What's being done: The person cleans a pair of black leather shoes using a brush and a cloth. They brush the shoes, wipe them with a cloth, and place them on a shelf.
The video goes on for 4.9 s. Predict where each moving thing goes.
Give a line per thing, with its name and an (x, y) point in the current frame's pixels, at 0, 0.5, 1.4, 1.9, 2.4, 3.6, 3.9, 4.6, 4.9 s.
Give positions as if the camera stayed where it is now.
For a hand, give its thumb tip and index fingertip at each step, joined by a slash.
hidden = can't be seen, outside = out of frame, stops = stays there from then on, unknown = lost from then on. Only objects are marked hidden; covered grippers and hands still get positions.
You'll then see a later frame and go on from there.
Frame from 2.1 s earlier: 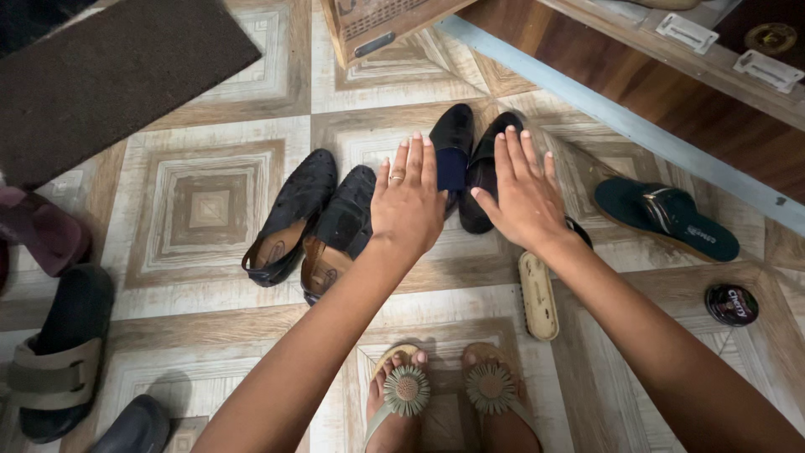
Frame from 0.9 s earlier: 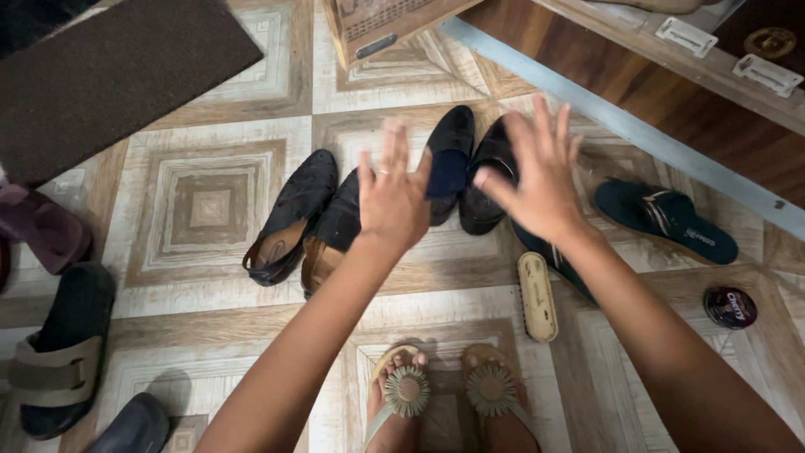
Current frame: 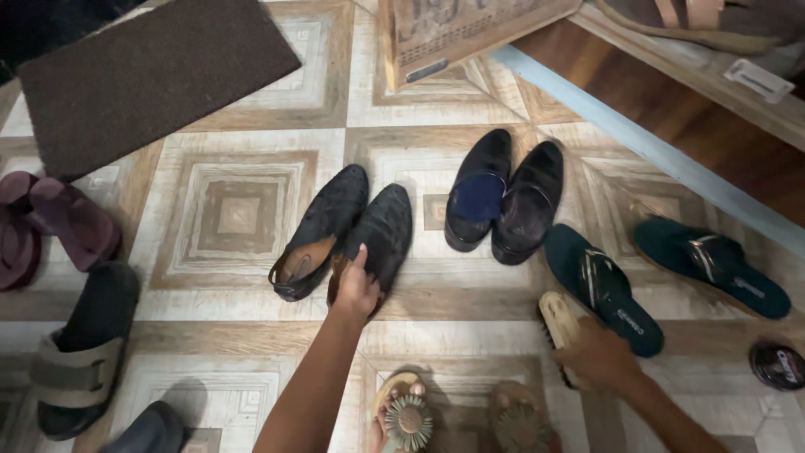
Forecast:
black cut-out slingback shoe: (322, 230) (322, 230) (322, 230) (336, 242) (323, 276) (330, 269) (326, 280) (335, 268) (335, 271)
black cut-out slingback shoe: (377, 242) (382, 248) (377, 284) (366, 280) stops
wooden shoe brush: (566, 337) (434, 260) (382, 259) (402, 238) (318, 217) (293, 253) (301, 229) (310, 246) (306, 238)
left hand: (361, 249)/(358, 255) (354, 266)/(384, 259) (361, 289)/(369, 294) (319, 294)/(320, 273) (334, 311)/(334, 304) (337, 316)/(338, 307) (338, 317)/(338, 303) (341, 315)/(339, 303) (341, 309)/(341, 302)
right hand: (554, 355)/(580, 333) (469, 302)/(460, 269) (407, 294)/(420, 276) (442, 270)/(449, 242) (356, 248)/(355, 225) (335, 274)/(330, 247) (340, 262)/(335, 239) (349, 279)/(344, 261) (343, 274)/(332, 248)

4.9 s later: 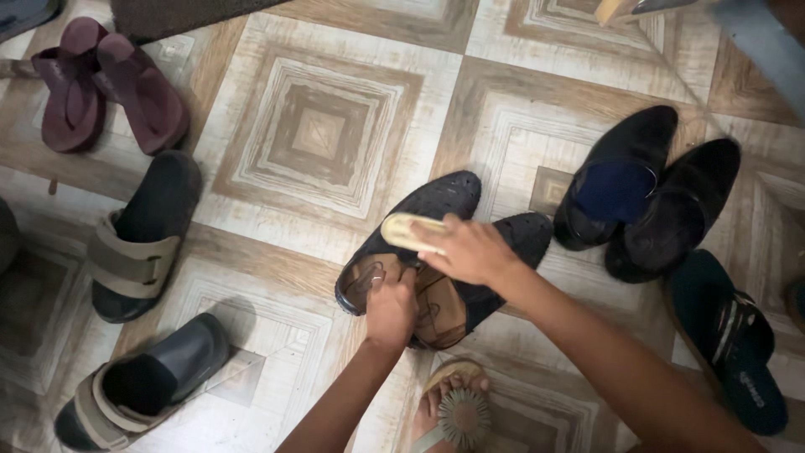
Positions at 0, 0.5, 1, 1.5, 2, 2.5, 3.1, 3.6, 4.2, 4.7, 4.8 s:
black cut-out slingback shoe: (410, 233) (411, 233) (415, 227) (399, 209) (393, 217) (411, 185) (366, 169) (384, 151) (385, 167) (387, 172) (390, 172)
wooden shoe brush: (420, 234) (461, 198) (424, 223) (444, 180) (424, 177) (399, 193) (429, 206) (468, 193) (463, 188) (458, 197) (458, 197)
left hand: (411, 284)/(411, 276) (384, 232)/(402, 234) (380, 217)/(419, 208) (347, 206)/(406, 190) (327, 212)/(424, 204) (317, 199)/(419, 178) (353, 187)/(368, 165) (386, 200)/(390, 178) (405, 231)/(393, 198) (410, 234)/(418, 201) (409, 235)/(415, 202)
right hand: (425, 249)/(419, 213) (459, 208)/(466, 180) (432, 241)/(428, 207) (439, 212)/(446, 171) (428, 203)/(434, 160) (411, 223)/(411, 176) (438, 229)/(459, 181) (477, 206)/(487, 175) (456, 205)/(487, 185) (398, 218)/(407, 200) (399, 215)/(406, 199)

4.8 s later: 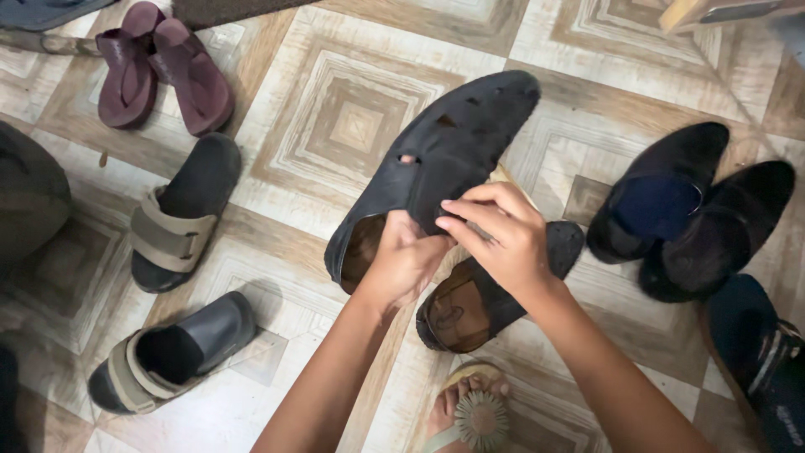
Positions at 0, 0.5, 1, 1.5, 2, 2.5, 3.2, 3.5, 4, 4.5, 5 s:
black cut-out slingback shoe: (430, 174) (442, 173) (431, 175) (431, 179) (448, 167) (442, 172) (410, 195) (414, 204) (422, 219) (441, 239) (439, 233)
black cut-out slingback shoe: (493, 296) (493, 296) (493, 296) (493, 296) (493, 296) (493, 296) (493, 296) (493, 296) (493, 296) (521, 296) (519, 296)
wooden shoe brush: (511, 185) (511, 185) (511, 185) (511, 185) (511, 185) (511, 185) (451, 223) (500, 169) (596, 226) (587, 270) (610, 351)
left hand: (448, 238)/(457, 205) (453, 247)/(457, 213) (421, 229)/(433, 186) (431, 236)/(439, 197) (432, 224)/(444, 183) (425, 213)/(421, 185) (366, 200)/(419, 189) (369, 207)/(417, 189) (412, 216)/(430, 205) (467, 295)/(446, 281) (467, 267)/(446, 266)
right hand: (441, 217)/(450, 201) (458, 215)/(463, 209) (453, 221)/(444, 201) (451, 219)/(454, 210) (491, 199)/(491, 188) (508, 196)/(535, 163) (448, 260)/(456, 216) (480, 194)/(495, 151) (581, 241)/(602, 217) (563, 294)/(591, 266) (599, 375)/(618, 345)

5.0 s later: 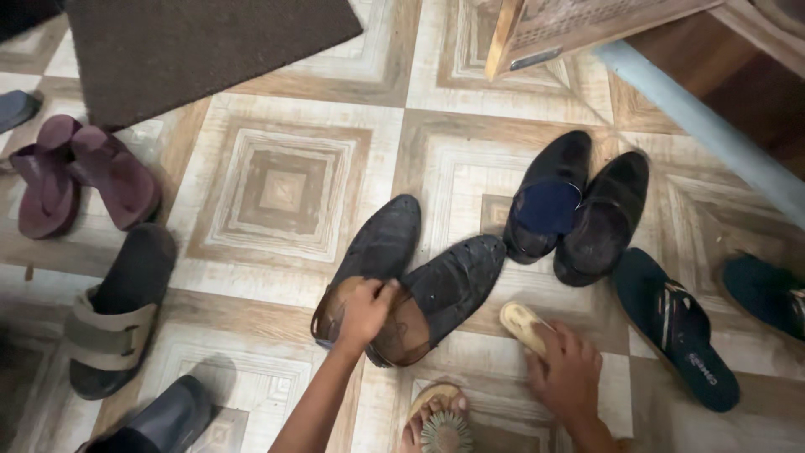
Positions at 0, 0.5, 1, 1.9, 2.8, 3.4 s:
black cut-out slingback shoe: (370, 262) (388, 259) (410, 231) hidden hidden hidden
black cut-out slingback shoe: (438, 298) (441, 304) (471, 362) hidden hidden hidden
wooden shoe brush: (531, 331) (544, 357) stops
left hand: (400, 286)/(383, 289) (405, 311)/(398, 291) (392, 277)/(387, 270) unknown
right hand: (530, 354)/(538, 324) (435, 321)/(430, 296) (510, 313)/(490, 285) unknown

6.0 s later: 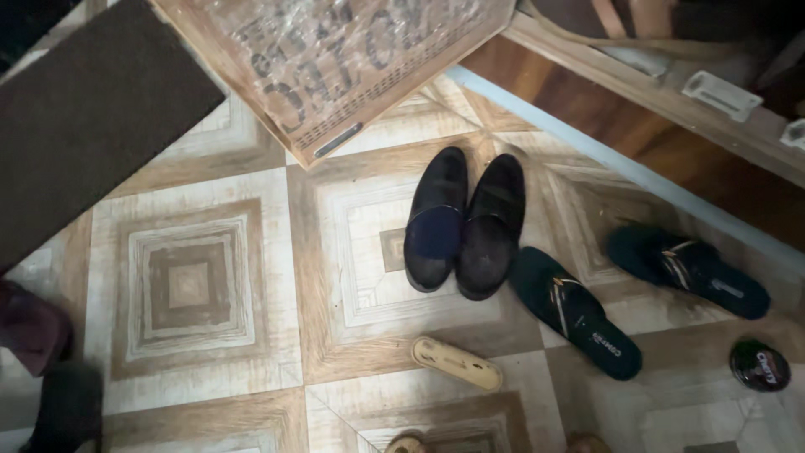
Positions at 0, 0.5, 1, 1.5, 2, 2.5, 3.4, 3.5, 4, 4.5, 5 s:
black leather loafer: (436, 219) (436, 219) (436, 219) (437, 221) (417, 263) (413, 275) (414, 291) (414, 287) (416, 281) (415, 279) (477, 310)
black leather loafer: (491, 226) (491, 226) (491, 226) (492, 227) (485, 248) (480, 264) stops
navy blue sock: (434, 233) (434, 233) (434, 233) (434, 233) (434, 233) (406, 291) (406, 333) (407, 322) (406, 300) (401, 305) (467, 330)

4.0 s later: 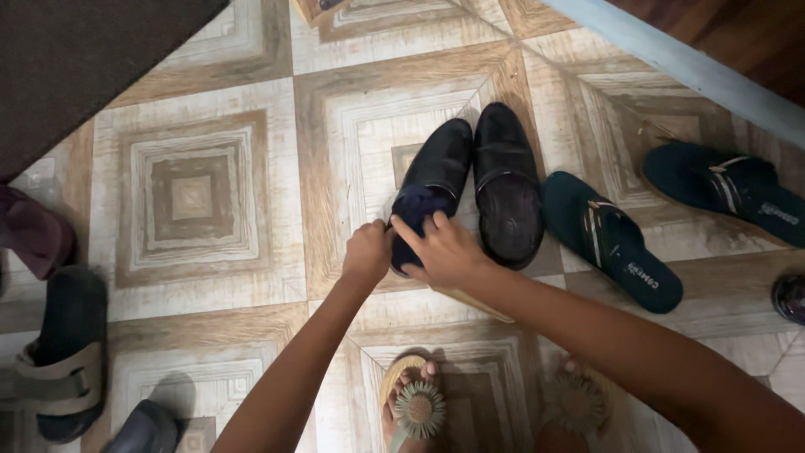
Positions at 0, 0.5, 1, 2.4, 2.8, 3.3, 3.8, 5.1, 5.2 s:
black leather loafer: (431, 195) (431, 192) (502, 218) stops
navy blue sock: (420, 216) (414, 224) (489, 240) (489, 240) (489, 240) (489, 240) (489, 240) hidden hidden
left hand: (396, 228)/(383, 236) (385, 244)/(387, 242) (416, 240)/(407, 232) (726, 367)/(747, 343) (761, 399)/(781, 381) (565, 393)/(587, 375) (417, 385)/(425, 351) (381, 342)/(387, 319) (380, 343)/(385, 320)
right hand: (412, 271)/(408, 223) (403, 233)/(426, 199) (539, 332)/(538, 306) outside outside outside (642, 333)/(653, 298) unknown

